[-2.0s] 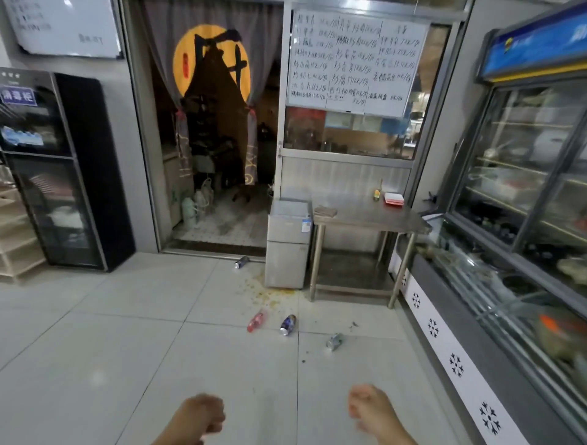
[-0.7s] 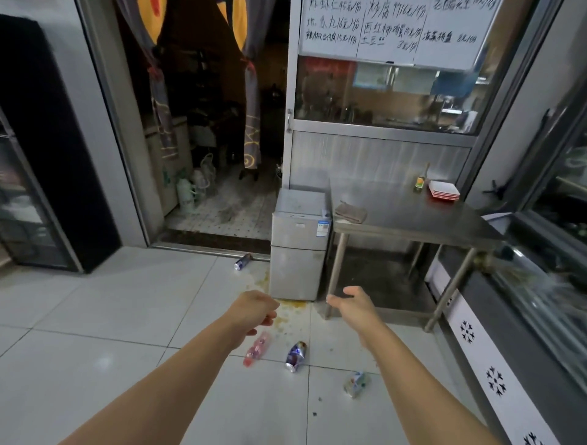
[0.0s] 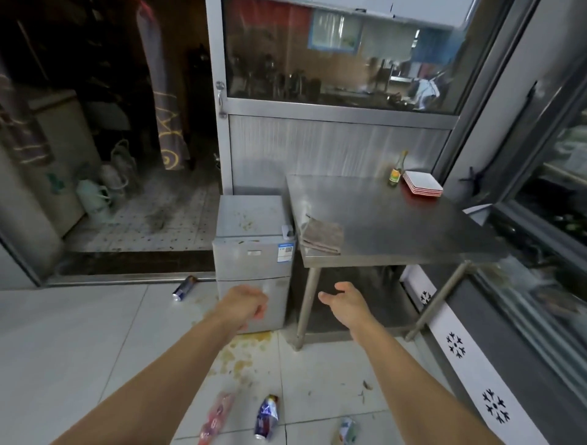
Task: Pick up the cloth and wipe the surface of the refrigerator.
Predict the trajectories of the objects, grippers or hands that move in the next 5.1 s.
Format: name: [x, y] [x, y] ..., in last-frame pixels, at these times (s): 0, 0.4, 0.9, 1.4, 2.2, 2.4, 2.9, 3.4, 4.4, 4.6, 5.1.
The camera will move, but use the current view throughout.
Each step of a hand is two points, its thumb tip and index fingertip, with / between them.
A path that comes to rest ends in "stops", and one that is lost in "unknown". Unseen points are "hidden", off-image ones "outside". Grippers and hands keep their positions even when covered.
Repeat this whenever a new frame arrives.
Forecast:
gray cloth: [322, 236] [322, 236] [322, 233] [268, 219] [151, 207] [164, 200] [200, 194] [230, 184] [242, 198] [265, 199] [288, 207]
left hand: [266, 294]/[267, 300] [282, 240]/[285, 239] [277, 235]/[278, 235] [242, 220]/[244, 220] [135, 185]/[135, 191] [149, 188]/[146, 181] [190, 184]/[187, 182] [205, 190]/[207, 189] [222, 197]/[224, 195] [228, 199]/[228, 197] [226, 200]/[227, 198]
right hand: [318, 291]/[334, 283] [315, 237]/[323, 232] [309, 238]/[315, 230] [273, 217]/[272, 220] [157, 192]/[174, 181] [167, 187]/[170, 181] [206, 190]/[206, 186] [222, 189]/[227, 180] [235, 198]/[238, 192] [257, 199]/[260, 194] [278, 206]/[285, 201]

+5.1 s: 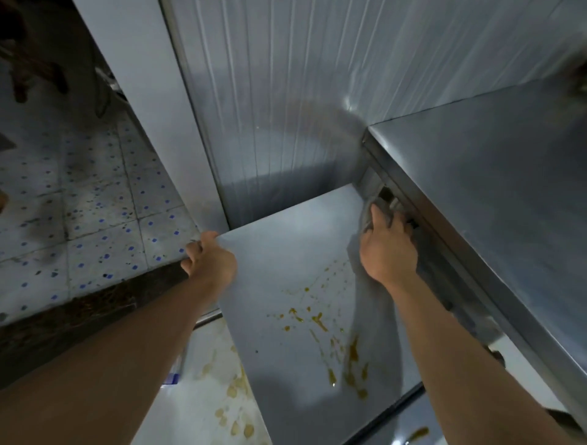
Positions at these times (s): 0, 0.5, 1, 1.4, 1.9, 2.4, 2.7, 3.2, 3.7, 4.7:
gray cloth: [382, 216] [352, 231] [313, 227] [302, 230] [232, 242] [225, 260] [273, 341] [300, 327] [377, 286] [425, 281]
left hand: [217, 251]/[213, 234] [222, 247]/[216, 230] [225, 246]/[221, 229] [220, 268]/[207, 232] [189, 286]/[200, 247] [178, 293]/[180, 245] [210, 315]/[222, 264] [264, 356]/[240, 289] [266, 355]/[241, 285] [312, 382]/[292, 291]
right hand: [369, 230]/[376, 205] [341, 256]/[342, 221] [299, 258]/[299, 222] [287, 259]/[291, 225] [210, 280]/[219, 241] [214, 305]/[208, 257] [261, 404]/[257, 351] [283, 369]/[285, 327] [353, 313]/[364, 274] [387, 298]/[420, 271]

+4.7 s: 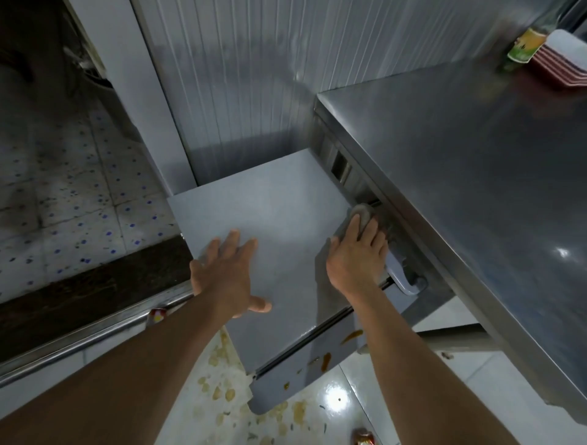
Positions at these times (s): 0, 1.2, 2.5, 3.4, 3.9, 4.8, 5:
gray cloth: [364, 221] [235, 265] [312, 312] [384, 291] [277, 329] [364, 282] [373, 275]
left hand: [269, 304]/[252, 233] [189, 324]/[194, 249] [265, 327]/[268, 284] [261, 327]/[264, 286] [217, 345]/[242, 300] [315, 303]/[326, 268] [316, 305]/[333, 269]
right hand: [334, 237]/[361, 214] [212, 302]/[224, 261] [292, 350]/[296, 314] [362, 316]/[374, 283] [258, 362]/[264, 320] [353, 303]/[357, 272] [359, 300]/[364, 265]

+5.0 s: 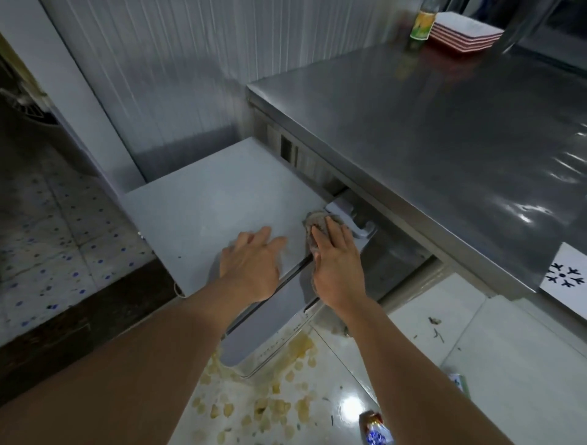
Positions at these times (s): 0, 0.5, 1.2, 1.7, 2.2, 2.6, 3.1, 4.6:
gray cloth: [323, 227] [339, 203] [371, 224] [304, 297] [354, 241] [350, 245] [290, 308] [228, 301]
left hand: [276, 265]/[286, 230] [275, 265]/[286, 230] [277, 262]/[286, 231] [225, 287]/[253, 254] [227, 285]/[254, 252] [233, 287]/[254, 254] [236, 287]/[256, 255] [111, 214]/[140, 207]
right hand: [315, 253]/[314, 220] [323, 231]/[325, 196] [345, 241]/[368, 211] [261, 313]/[296, 283] [326, 255]/[350, 233] [319, 260]/[346, 236] [260, 315]/[296, 294] [192, 336]/[229, 296]

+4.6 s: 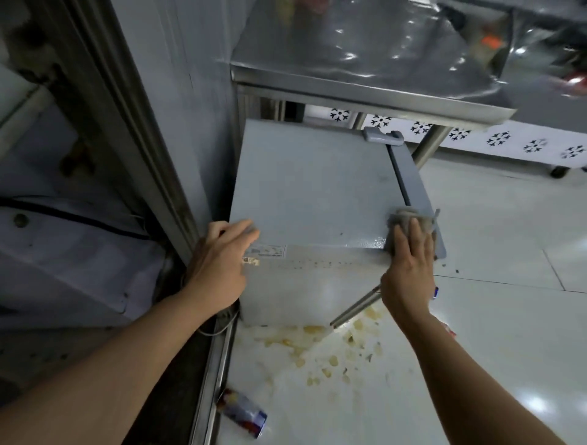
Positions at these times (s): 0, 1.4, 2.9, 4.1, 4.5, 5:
gray cloth: [412, 227] [334, 215] [394, 269] [350, 266] [295, 270] [277, 268]
left hand: [232, 259]/[255, 231] [230, 256]/[248, 227] [270, 255]/[250, 232] [248, 262]/[237, 235] [237, 260]/[236, 236] [236, 270]/[220, 254]
right hand: [405, 270]/[402, 226] [329, 254]/[326, 219] [392, 292]/[385, 275] [344, 283]/[341, 266] [306, 290]/[285, 276] [291, 287]/[267, 274]

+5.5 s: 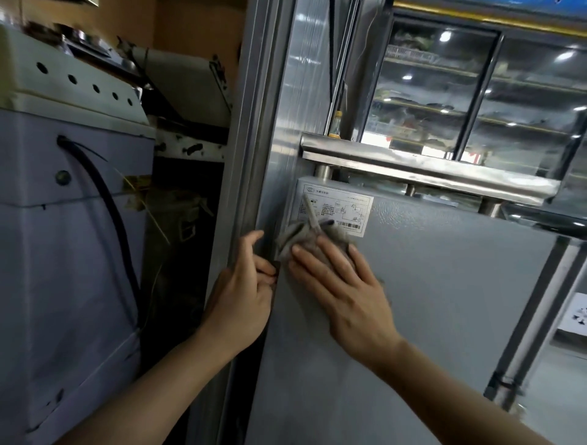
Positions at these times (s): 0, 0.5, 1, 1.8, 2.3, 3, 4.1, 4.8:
gray cloth: [312, 243] [297, 255] [328, 256] [398, 301] [470, 317] [511, 374] [390, 403] [345, 353]
left hand: [266, 276]/[263, 226] [244, 292]/[244, 246] [270, 300]/[268, 256] [321, 335]/[274, 262] [319, 334]/[274, 261] [318, 334]/[271, 268] [303, 379]/[260, 317] [295, 390]/[260, 323]
right hand: [323, 292]/[295, 255] [294, 299]/[276, 271] [343, 301]/[315, 266] [392, 355]/[378, 313] [443, 366]/[449, 323] [468, 398]/[495, 369] outside/[375, 413] [348, 395]/[329, 361]

